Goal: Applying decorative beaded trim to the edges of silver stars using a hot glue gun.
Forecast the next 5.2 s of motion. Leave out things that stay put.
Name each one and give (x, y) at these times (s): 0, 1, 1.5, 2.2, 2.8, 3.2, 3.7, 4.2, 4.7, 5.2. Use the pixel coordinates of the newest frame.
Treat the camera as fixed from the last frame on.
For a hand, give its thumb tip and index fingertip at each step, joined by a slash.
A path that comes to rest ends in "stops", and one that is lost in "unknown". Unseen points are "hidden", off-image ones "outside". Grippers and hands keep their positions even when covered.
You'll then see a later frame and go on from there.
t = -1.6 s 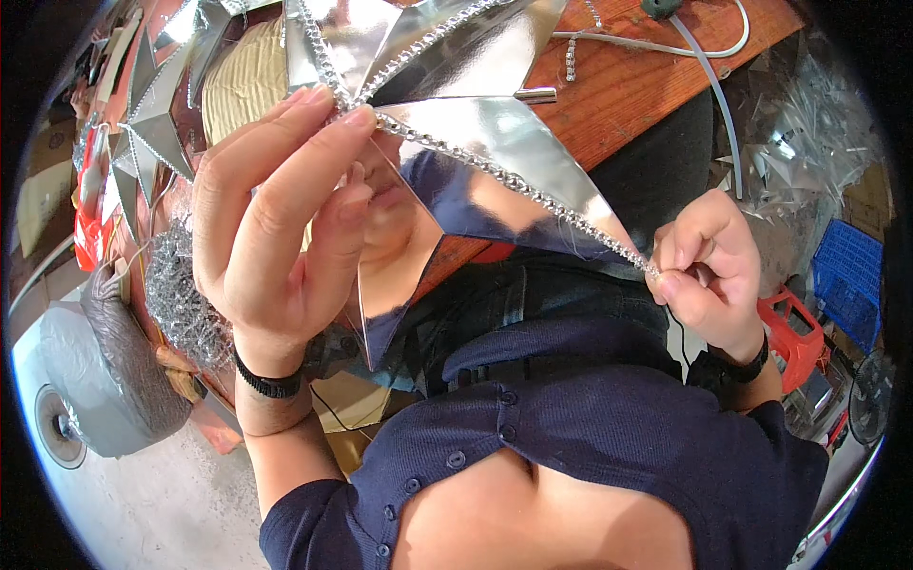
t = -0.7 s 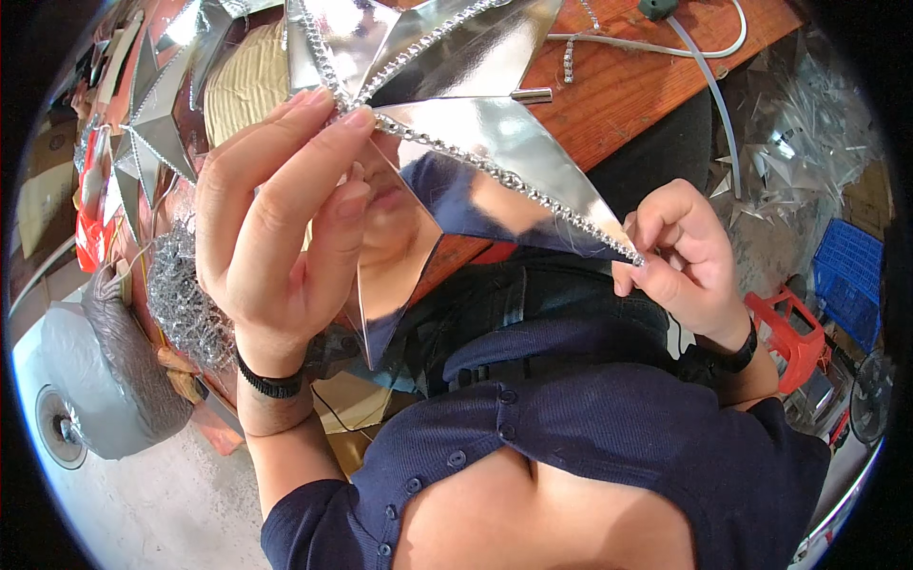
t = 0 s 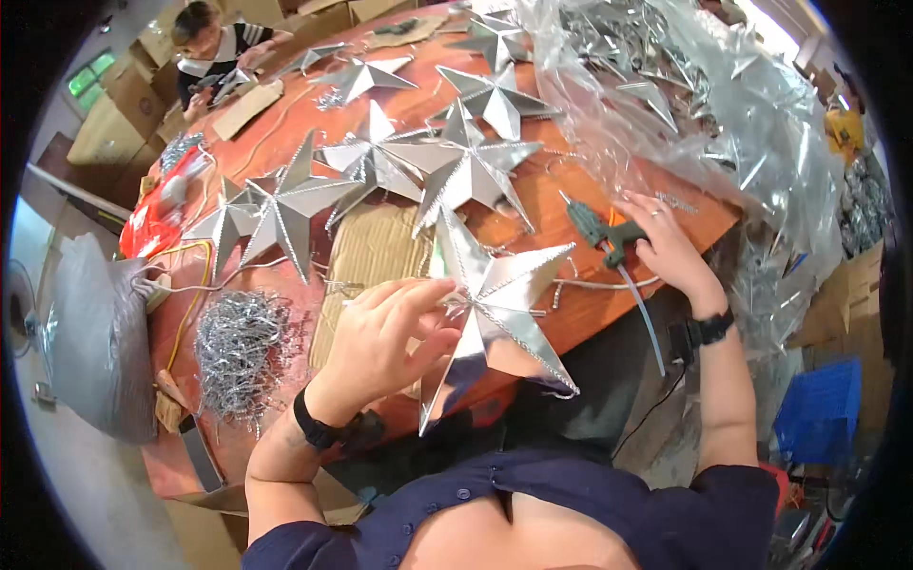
silver five-pointed star: (474, 301) (477, 283) (479, 284) (480, 284) (478, 284) (480, 283) (479, 282) (480, 282) (478, 282) (477, 258)
green hot glue gun: (601, 231) (557, 325) (550, 312) (556, 316) (545, 317) (561, 318) (571, 336) (574, 358) (585, 374) (634, 362)
left hand: (449, 334)/(447, 285) (442, 345)/(411, 288) (440, 351)/(406, 289) (442, 350)/(407, 296) (439, 348)/(406, 297) (438, 349)/(405, 296) (440, 350)/(402, 294) (440, 350)/(403, 293) (437, 350)/(400, 293) (436, 323)/(404, 279)
right hand: (649, 236)/(628, 210) (611, 370)/(605, 307) (568, 391)/(592, 314) (577, 395)/(595, 316) (572, 365)/(592, 317) (585, 353)/(597, 319) (599, 367)/(609, 332) (601, 415)/(613, 350) (621, 431)/(625, 355) (651, 435)/(638, 354)

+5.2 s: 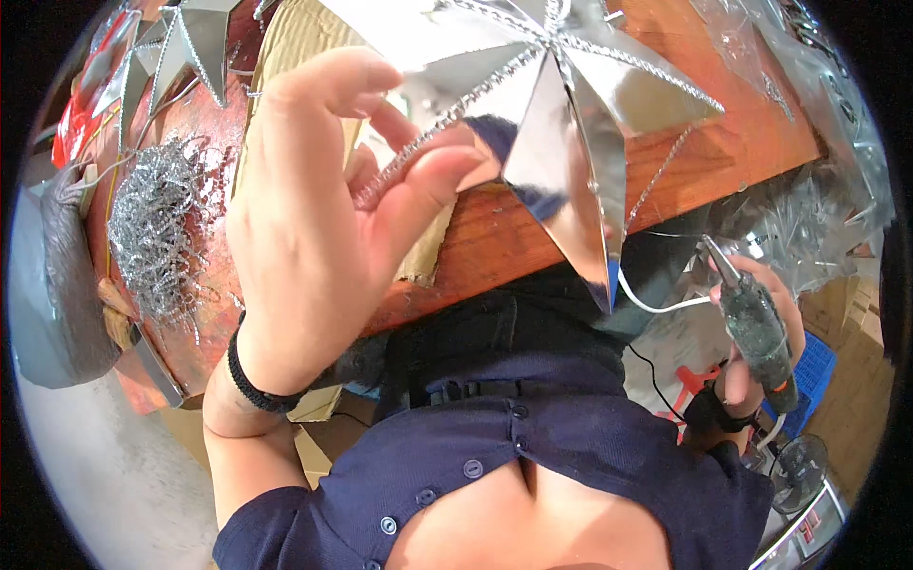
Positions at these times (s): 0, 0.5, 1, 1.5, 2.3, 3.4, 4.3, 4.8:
silver five-pointed star: (551, 46) (544, 53) (548, 57) (545, 58) (545, 68) hidden (546, 138) (555, 53)
green hot glue gun: (756, 328) (696, 307) (701, 313) (698, 299) (695, 349) (666, 380) (665, 380) (833, 253)
left hand: (442, 161)/(377, 70) (434, 163)/(358, 75) (434, 168)/(363, 75) (438, 165)/(362, 71) (428, 166)/(327, 75) unknown
right hand: (721, 415)/(733, 289) (664, 410)/(724, 275) (678, 424)/(730, 280) (680, 424)/(734, 276) (679, 420)/(730, 312) (640, 428)/(696, 341) (641, 434)/(686, 342) (826, 307)/(785, 222)

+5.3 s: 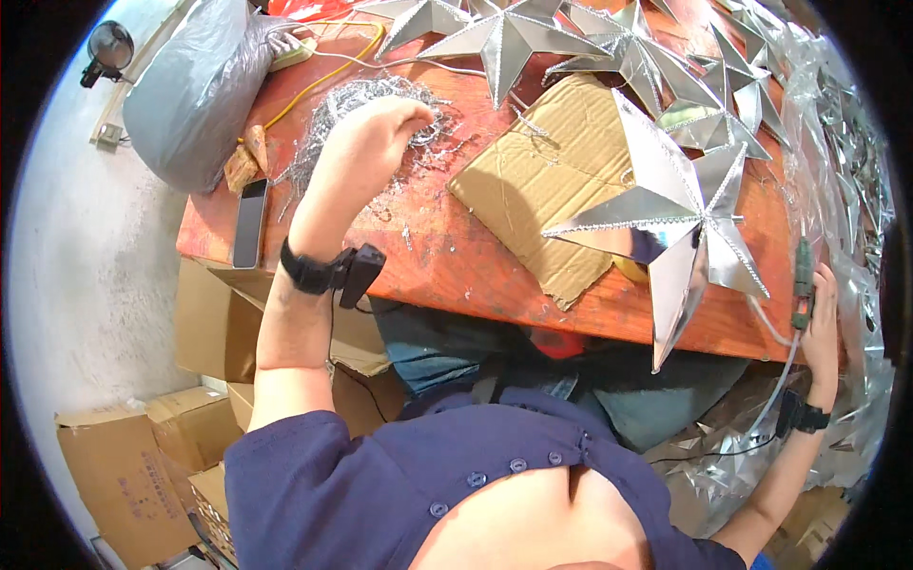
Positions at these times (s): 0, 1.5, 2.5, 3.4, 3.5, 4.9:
green hot glue gun: (803, 285) (789, 264) stops
left hand: (417, 125)/(421, 118) (483, 102)/(485, 85) (431, 146)/(446, 116) (443, 152)/(428, 150) (440, 169)/(424, 168) (658, 394)/(716, 374)
right hand: (812, 304)/(819, 268) (817, 387)/(825, 354) (795, 396)/(803, 373) (692, 439)/(689, 418) (666, 442)/(665, 421) (695, 408)/(695, 400)

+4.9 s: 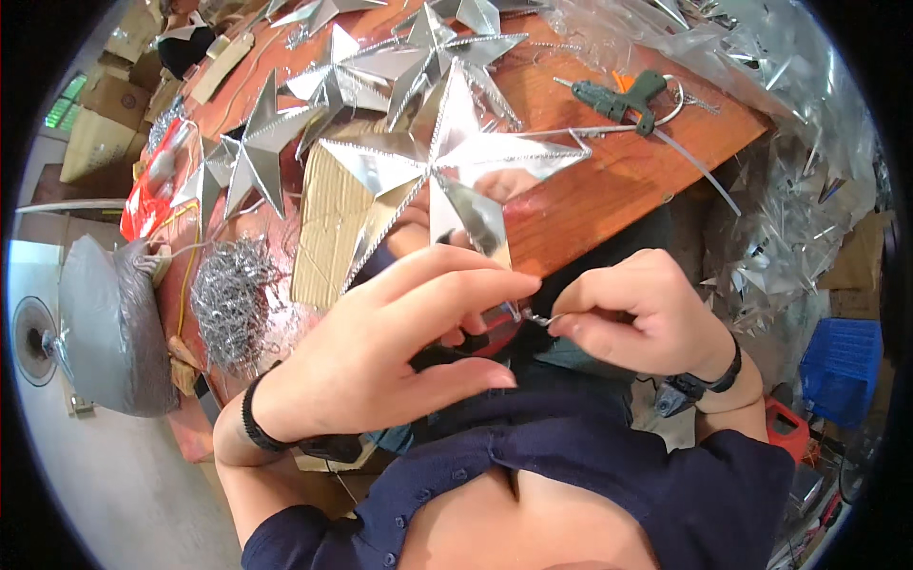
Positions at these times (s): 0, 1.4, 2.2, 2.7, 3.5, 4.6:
silver beaded trim strand: (539, 319) (502, 209) (493, 214) (483, 222) (475, 229) (494, 229)
left hand: (487, 357)/(524, 299) (421, 175)/(435, 158) (421, 174)/(425, 156) (423, 172)/(425, 157) (421, 172)/(433, 156) (423, 241)/(442, 190)
right hand: (570, 330)/(564, 322) (576, 259)/(548, 227) (579, 257)/(538, 231) (557, 267)/(527, 252) (529, 269)/(514, 254) (557, 259)/(543, 239)

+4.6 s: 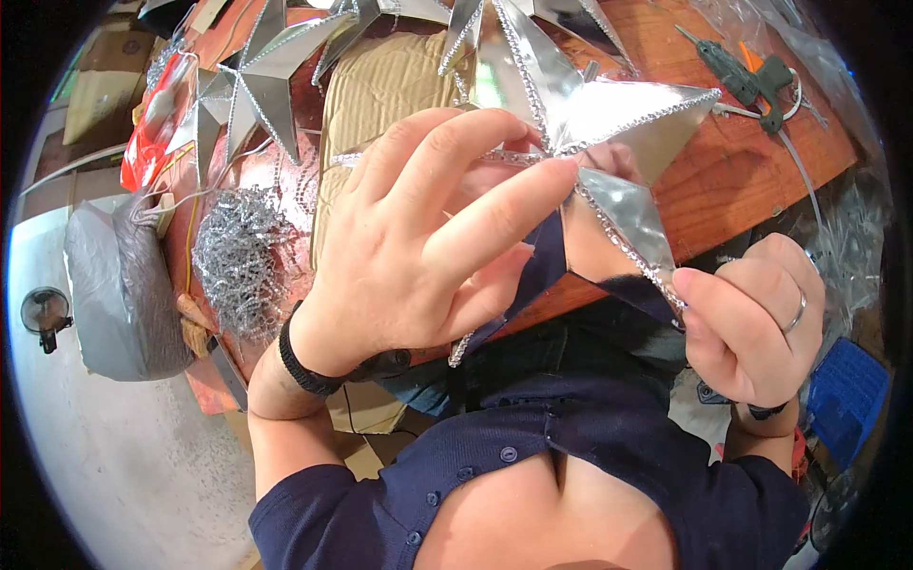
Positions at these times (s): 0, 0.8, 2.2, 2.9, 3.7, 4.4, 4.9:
silver beaded trim strand: (625, 245) (630, 237) (623, 235) (617, 230) (647, 261) (638, 258) (638, 258)
left hand: (511, 237)/(551, 162) (508, 244)/(553, 166) (496, 229)/(550, 166) (506, 228)/(553, 164) (510, 220)/(549, 155) (498, 223)/(531, 151) (504, 224)/(533, 150)
right hand: (692, 302)/(689, 279) (694, 310)/(691, 276) (680, 326)/(674, 288) (671, 314)/(654, 254) (713, 363)/(722, 340) (714, 339)/(696, 376) (693, 357)/(687, 372)

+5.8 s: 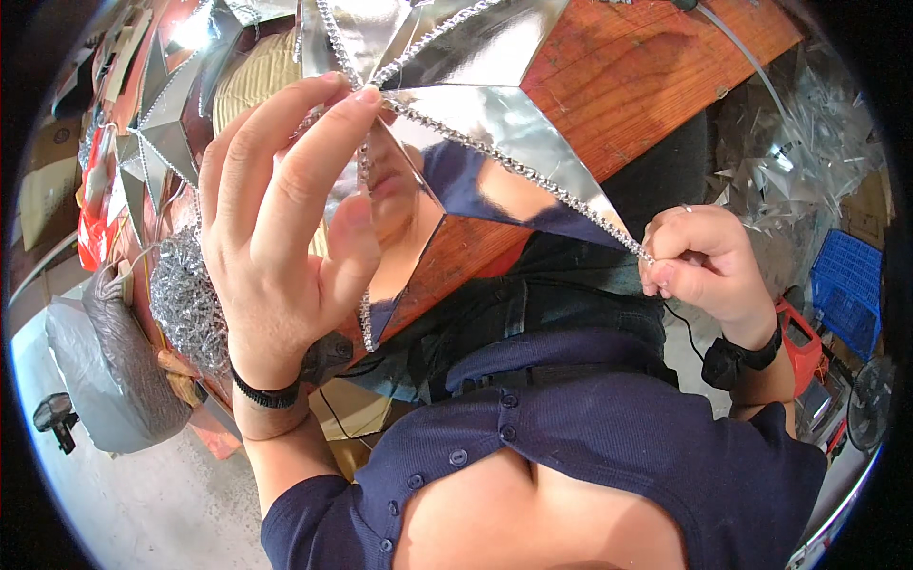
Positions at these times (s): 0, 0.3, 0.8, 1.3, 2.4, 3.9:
silver five-pointed star: (379, 95) (380, 93) (378, 96) (380, 90) (359, 100) hidden
silver beaded trim strand: (522, 170) (523, 170) (520, 170) (521, 164) (491, 176) hidden
left hand: (365, 187)/(355, 100) (360, 186)/(355, 98) (357, 190)/(353, 101) (362, 183)/(354, 94) (317, 210)/(243, 83) (232, 347)/(219, 340)
right hand: (653, 278)/(653, 280) (652, 280)/(655, 279) (636, 263)/(635, 268) (619, 248)/(604, 243) (747, 126)/(708, 65) unknown

